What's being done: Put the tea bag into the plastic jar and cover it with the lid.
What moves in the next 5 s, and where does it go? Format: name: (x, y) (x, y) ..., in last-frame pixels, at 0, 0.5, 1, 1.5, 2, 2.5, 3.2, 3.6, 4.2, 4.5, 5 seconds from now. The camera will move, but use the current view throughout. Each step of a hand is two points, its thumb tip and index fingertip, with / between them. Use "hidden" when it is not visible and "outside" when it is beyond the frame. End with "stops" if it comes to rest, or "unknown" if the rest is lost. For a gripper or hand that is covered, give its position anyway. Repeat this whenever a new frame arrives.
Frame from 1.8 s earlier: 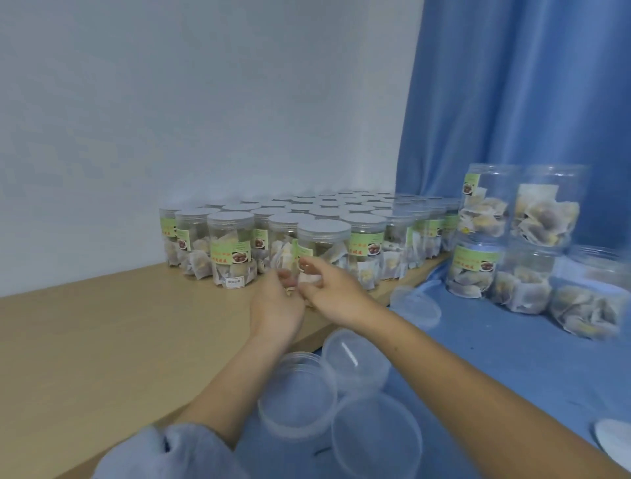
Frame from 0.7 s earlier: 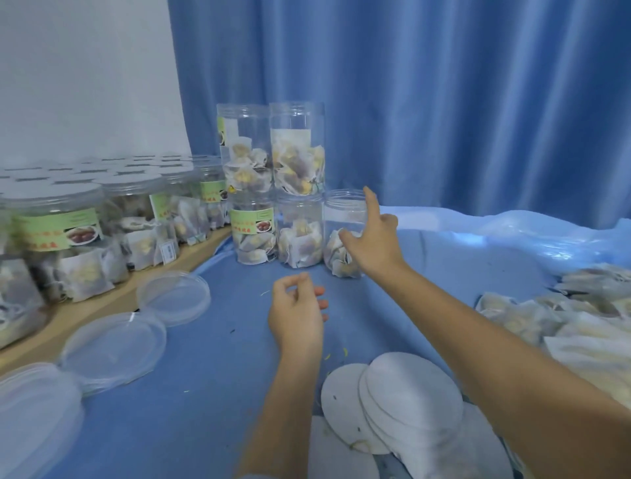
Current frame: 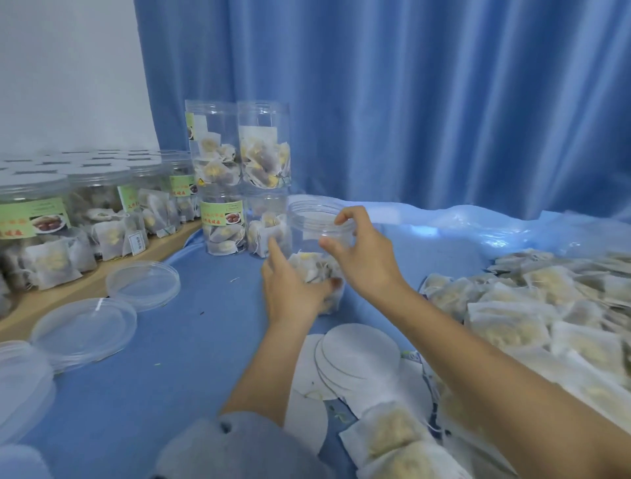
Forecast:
clear plastic jar of tea bags with green label: (318, 255) (326, 261) (334, 274) (310, 267) (288, 271) (317, 258) stops
clear plastic lid: (143, 283) (143, 283) (143, 283) (143, 283) (143, 283) (143, 283) (143, 283) (143, 283) (170, 288) (214, 306) (218, 309)
round white seal liner: (361, 351) (361, 351) (361, 351) (361, 351) (361, 351) (357, 337) (238, 277) (146, 256) (153, 279) (202, 279) (225, 283)
white tea bag: hidden (468, 296) (449, 293) (397, 226) (293, 275) (320, 265) hidden hidden hidden hidden hidden
left hand: (342, 277)/(275, 230) (348, 309)/(284, 235) (346, 324)/(295, 243) (338, 316)/(266, 247) (325, 300)/(268, 277) (304, 299)/(256, 283) (203, 313)/(210, 309) unknown
right hand: (321, 236)/(337, 224) (366, 280)/(371, 233) (449, 329)/(445, 316) (406, 214)/(435, 185) (359, 281)/(357, 273) (348, 352)/(363, 305) (265, 300)/(228, 285) (135, 281)/(143, 262) (169, 289)/(171, 296) (206, 290)/(207, 287) (236, 273)/(236, 211)

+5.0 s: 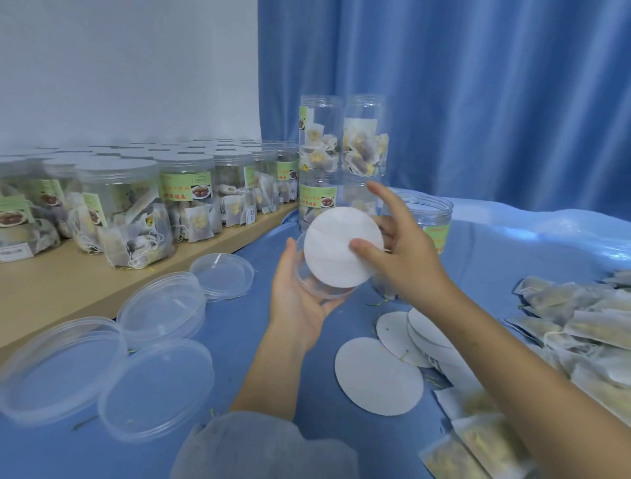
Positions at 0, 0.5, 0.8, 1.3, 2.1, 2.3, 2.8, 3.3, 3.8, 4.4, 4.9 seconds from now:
clear plastic jar of tea bags with green label: (424, 232) (424, 232) (424, 232) (405, 254) (404, 239) (410, 244) (409, 239) (403, 227) (398, 195) (144, 230) (53, 222)
clear plastic lid: (322, 274) (338, 245) (393, 188) (402, 220) (434, 234) (437, 241) (433, 230) (397, 192) (404, 148) (148, 170) (55, 179)
round white seal liner: (342, 247) (340, 247) (394, 185) (405, 217) (438, 232) (440, 241) (437, 228) (398, 189) (406, 144) (147, 165) (54, 176)
left hand: (297, 237)/(323, 238) (345, 246)/(347, 228) (401, 245)/(357, 224) (432, 279)/(383, 251) (392, 273)/(368, 213) (397, 280)/(371, 216) (405, 277)/(373, 217) (438, 273)/(398, 233) (403, 240)/(391, 185) (86, 281)/(81, 220) outside
right hand: (350, 241)/(361, 187) (349, 241)/(354, 212) (421, 194)/(401, 165) (428, 232)/(421, 196) (441, 263)/(446, 186) (445, 283)/(428, 199) (419, 256)/(443, 178) (409, 234)/(452, 178) (406, 203)/(436, 164) (19, 237)/(75, 198) (8, 257)/(47, 211)

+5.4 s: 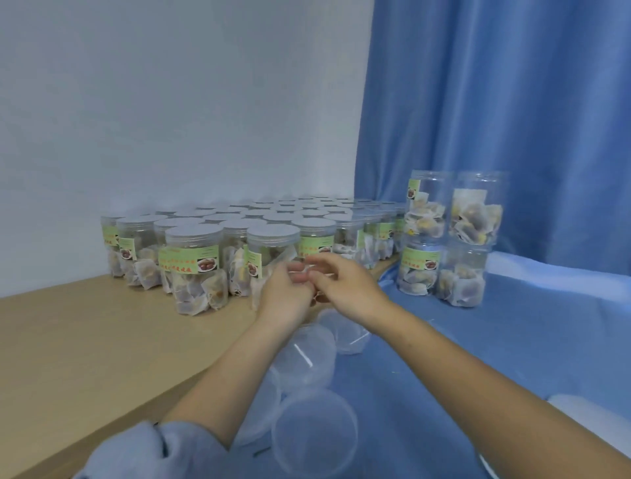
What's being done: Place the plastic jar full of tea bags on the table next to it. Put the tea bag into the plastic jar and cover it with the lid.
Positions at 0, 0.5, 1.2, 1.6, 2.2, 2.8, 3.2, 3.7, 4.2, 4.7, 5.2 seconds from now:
clear plastic jar of tea bags with white label: (477, 209) (477, 209) (495, 203) (559, 233) (630, 359) outside stops
round white seal liner: outside outside outside outside outside outside outside outside (530, 474) (516, 450) (540, 330)
white tea bag: hidden hidden hidden hidden outside outside outside (568, 326) (581, 339) (581, 339) hidden
left hand: (311, 285)/(305, 268) (517, 229)/(517, 208) (499, 197)/(483, 179) (554, 230)/(532, 199) (601, 352)/(538, 290) (567, 374)/(543, 390) (532, 373)/(534, 382) (509, 370)/(504, 363) (450, 363)/(441, 328) (437, 339)/(439, 336) (458, 361)/(447, 353)
right hand: (309, 272)/(302, 259) (524, 226)/(521, 212) (520, 209)/(536, 186) (536, 239)/(561, 185) (581, 362)/(617, 292) outside outside (595, 284)/(584, 300) (522, 437)/(513, 415) (500, 435)/(484, 397) (568, 325)/(569, 318)

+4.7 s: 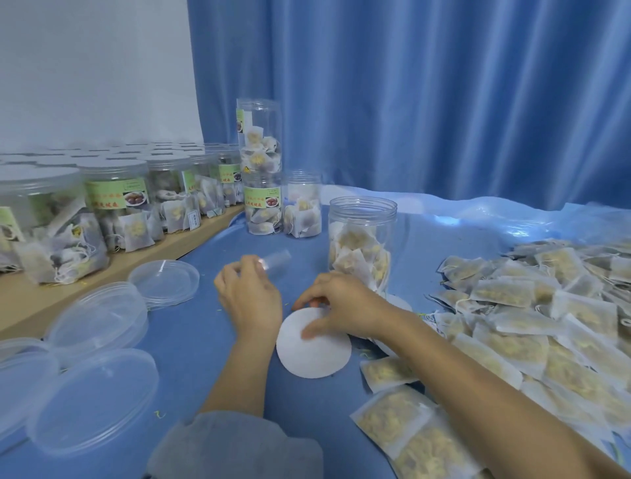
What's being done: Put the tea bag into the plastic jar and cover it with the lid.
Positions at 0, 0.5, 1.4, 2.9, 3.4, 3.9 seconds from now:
clear plastic jar of tea bags with white label: (361, 244) (361, 244) (361, 244) (363, 233) (348, 239) (347, 241)
clear plastic lid: (264, 266) (244, 272) (291, 265) (379, 220) (377, 235) (377, 236)
round white seal liner: (314, 343) (318, 237) (291, 264) (386, 216) (383, 232) (381, 233)
left hand: (250, 267)/(255, 265) (265, 283)/(254, 278) (256, 244)/(277, 244) (348, 262)/(339, 208) (348, 272)/(334, 210) (346, 267)/(334, 211)
right hand: (298, 336)/(290, 308) (337, 228)/(339, 222) (283, 237)/(276, 240) (374, 248)/(379, 174) (392, 274)/(365, 202) (364, 242)/(369, 206)

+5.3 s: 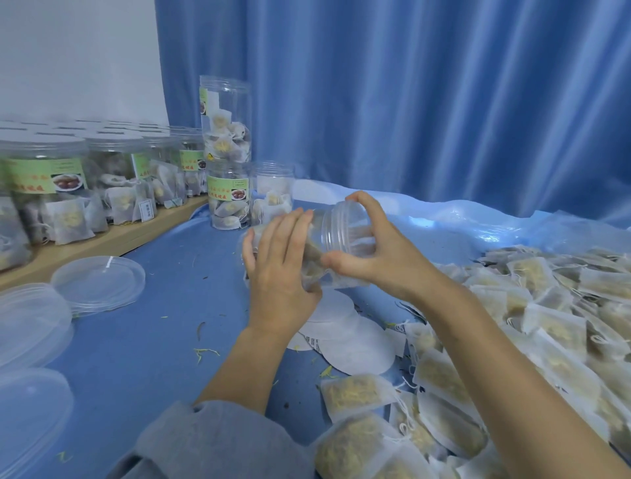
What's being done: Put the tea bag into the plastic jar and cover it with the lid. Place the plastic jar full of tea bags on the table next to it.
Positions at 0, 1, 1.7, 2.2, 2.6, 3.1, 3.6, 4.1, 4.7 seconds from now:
clear plastic jar of tea bags with white label: (315, 248) (300, 226) (144, 183) outside outside outside stops
clear plastic jar of tea bags: (272, 193) (272, 193) (272, 193) (272, 193) (272, 193) (272, 193) (274, 190) (277, 194) (293, 210)
clear plastic lid: (351, 242) (306, 205) (121, 80) outside outside stops
round white seal liner: (356, 241) (307, 202) (119, 72) outside outside stops
left hand: (312, 275)/(304, 211) (301, 265)/(263, 202) (156, 208)/(74, 113) outside outside (7, 171)/outside (280, 174)/(268, 153) (280, 193)/(272, 178) (292, 212)/(289, 188)
right hand: (321, 261)/(339, 201) (274, 224)/(310, 185) (58, 171)/(142, 132) outside outside (34, 176)/(51, 122) (287, 178)/(287, 159) (296, 208)/(308, 186) (287, 214)/(308, 173)

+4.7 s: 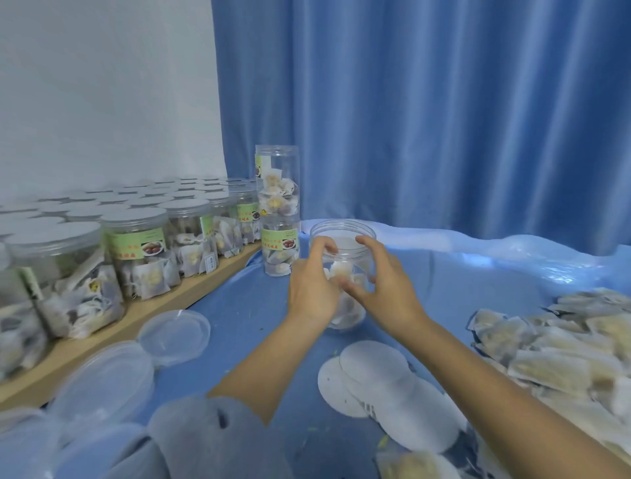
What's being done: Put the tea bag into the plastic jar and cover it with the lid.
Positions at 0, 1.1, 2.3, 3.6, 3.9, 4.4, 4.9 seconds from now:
clear plastic jar of tea bags: (343, 274) (284, 346) stops
clear plastic lid: (99, 454) (99, 454) (99, 454) (178, 378) (263, 321) (245, 290) (270, 260)
round white seal liner: (374, 363) (374, 363) (366, 366) (263, 335) (272, 300) (253, 280) (272, 253)
white tea bag: (411, 466) outside (312, 305) hidden hidden hidden hidden
left hand: (342, 273)/(338, 253) (341, 387)/(339, 392) (314, 378)/(309, 345) (189, 362)/(186, 394) (229, 287)/(256, 286) (210, 304)/(230, 282) (282, 276)/(276, 260)
right hand: (336, 276)/(355, 234) outside/(365, 449) (360, 365)/(380, 378) (255, 339)/(255, 324) (280, 323)/(263, 308) (235, 300)/(233, 283) (246, 323)/(283, 202)

